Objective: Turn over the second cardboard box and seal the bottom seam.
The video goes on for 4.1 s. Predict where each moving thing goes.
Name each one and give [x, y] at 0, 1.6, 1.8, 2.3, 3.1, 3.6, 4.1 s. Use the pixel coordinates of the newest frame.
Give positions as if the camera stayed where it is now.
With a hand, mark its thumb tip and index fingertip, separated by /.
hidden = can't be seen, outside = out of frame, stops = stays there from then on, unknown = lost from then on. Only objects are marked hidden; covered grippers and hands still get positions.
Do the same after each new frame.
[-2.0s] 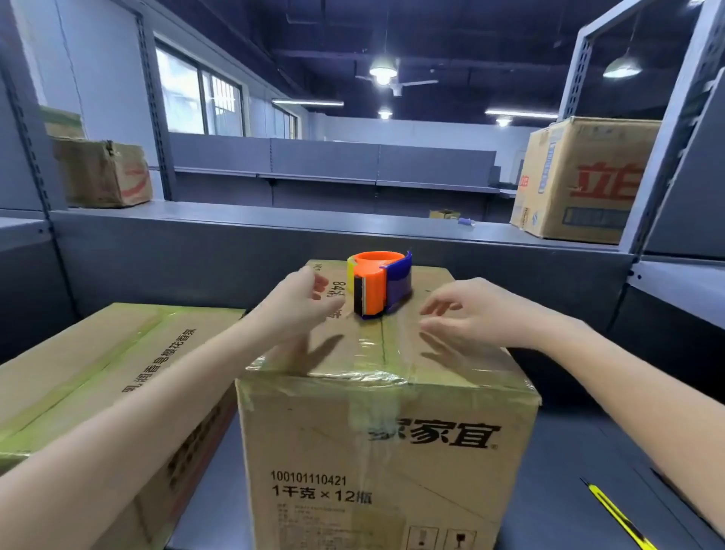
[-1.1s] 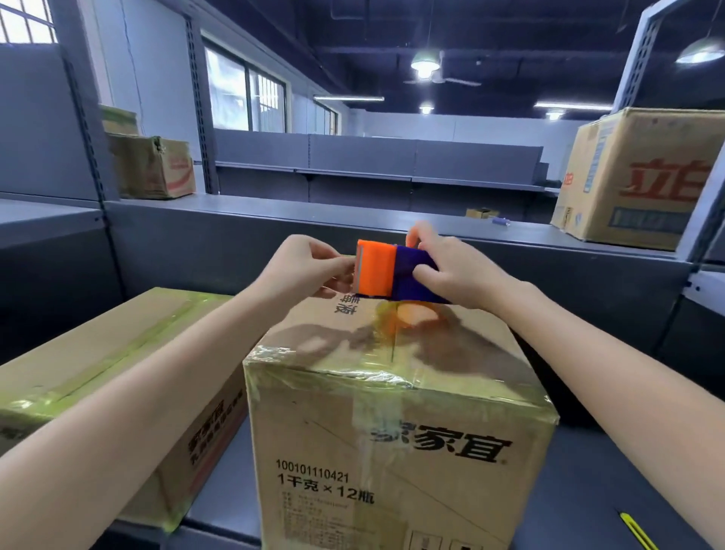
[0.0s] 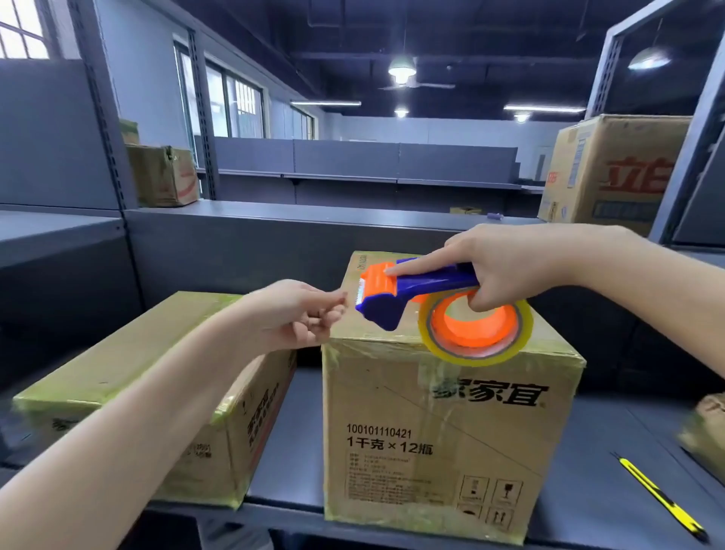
orange and blue tape dispenser: [447, 306] [452, 316] [453, 317] [444, 320] [530, 326] [521, 329] [623, 343]
left hand: [350, 299]/[346, 315] [319, 335]/[315, 368] [322, 327]/[342, 306] [355, 366]/[355, 329] [358, 365]/[355, 330] [423, 395]/[408, 341] [413, 374]/[390, 332]
right hand: [456, 297]/[377, 262] [431, 321]/[380, 315] [439, 300]/[365, 302] [425, 293]/[358, 293] [511, 300]/[435, 300] [497, 310]/[426, 303] [597, 323]/[514, 309]

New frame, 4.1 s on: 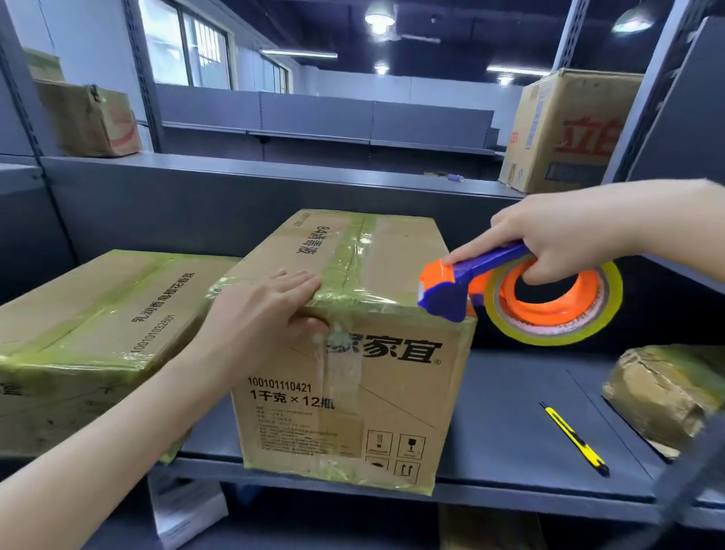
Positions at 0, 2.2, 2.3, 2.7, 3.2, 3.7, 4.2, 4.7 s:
orange and blue tape dispenser: [521, 291] hidden [547, 303] [510, 387] [526, 304] [380, 239] [373, 247] [373, 247]

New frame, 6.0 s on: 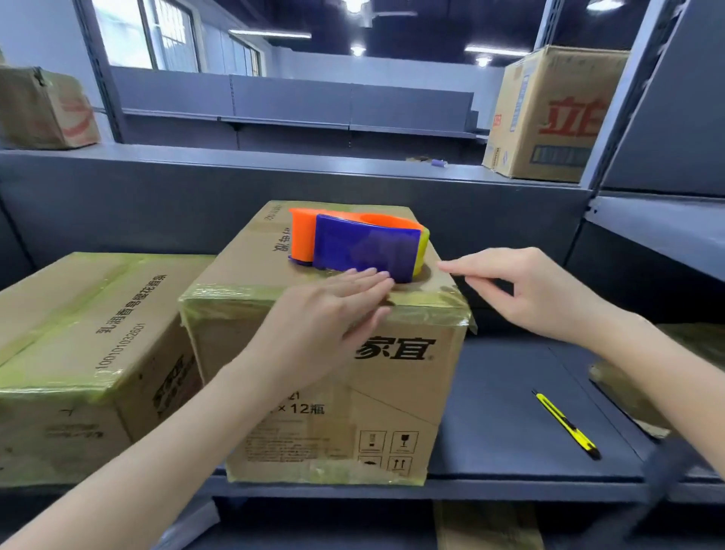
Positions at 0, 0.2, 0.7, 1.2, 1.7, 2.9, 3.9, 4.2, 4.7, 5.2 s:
tall cardboard disinfectant box: [331, 340] [331, 340] [331, 340] [331, 340] [331, 340] [329, 362] [355, 356] [344, 367] [339, 367] [369, 346]
left hand: [386, 307]/[390, 281] [459, 306]/[456, 291] [458, 310]/[458, 290] [447, 317]/[449, 292] [395, 296]/[399, 284] [277, 278]/[288, 252] [255, 268]/[271, 247] [288, 286]/[299, 281] [280, 340]/[308, 266] [354, 332]/[337, 283]
right hand: [464, 281]/[431, 264] [469, 310]/[437, 289] [461, 320]/[440, 300] [461, 309]/[441, 306] [415, 310]/[406, 296] [289, 329]/[326, 310] [276, 317]/[287, 276] [384, 280]/[350, 294] [301, 339]/[319, 282] [427, 337]/[385, 281]

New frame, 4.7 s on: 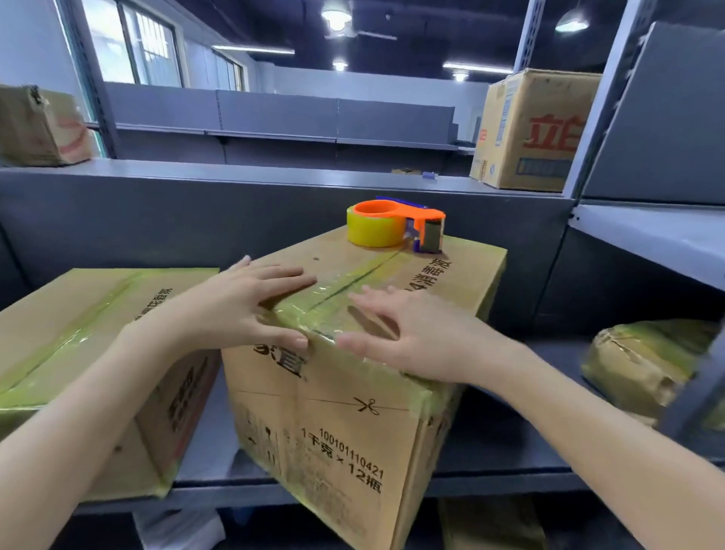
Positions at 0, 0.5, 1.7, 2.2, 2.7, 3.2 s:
orange and blue tape dispenser: [395, 225] [395, 225] [374, 212] [430, 195] [432, 223] [421, 235]
tall cardboard disinfectant box: [362, 369] [387, 348] stops
left hand: [309, 345]/[325, 275] [374, 336]/[352, 291] [356, 212]/[346, 213] [403, 208]/[422, 225] [345, 187]/[361, 202] [351, 221]/[358, 224]
right hand: [334, 342]/[340, 290] [439, 338]/[398, 288] [423, 331]/[403, 278] [419, 227]/[435, 175] [441, 220]/[419, 168] [422, 232]/[398, 164]

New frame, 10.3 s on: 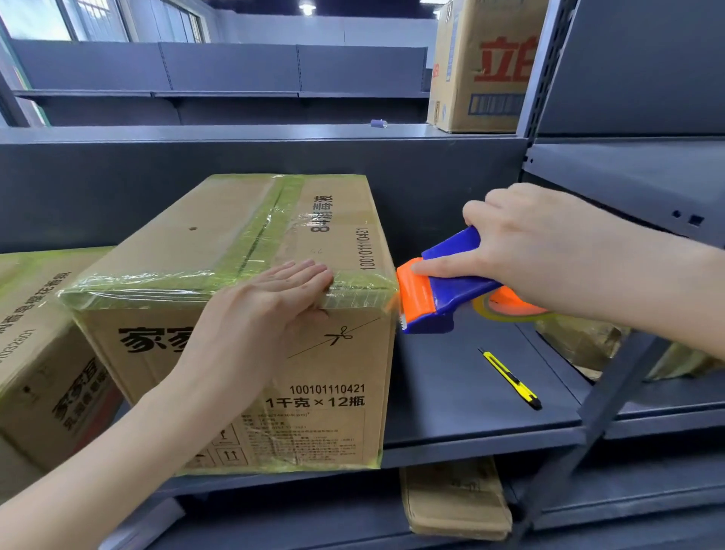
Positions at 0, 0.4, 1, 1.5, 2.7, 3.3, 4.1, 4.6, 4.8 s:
orange and blue tape dispenser: hidden hidden [503, 209] [245, 142] [237, 203] stops

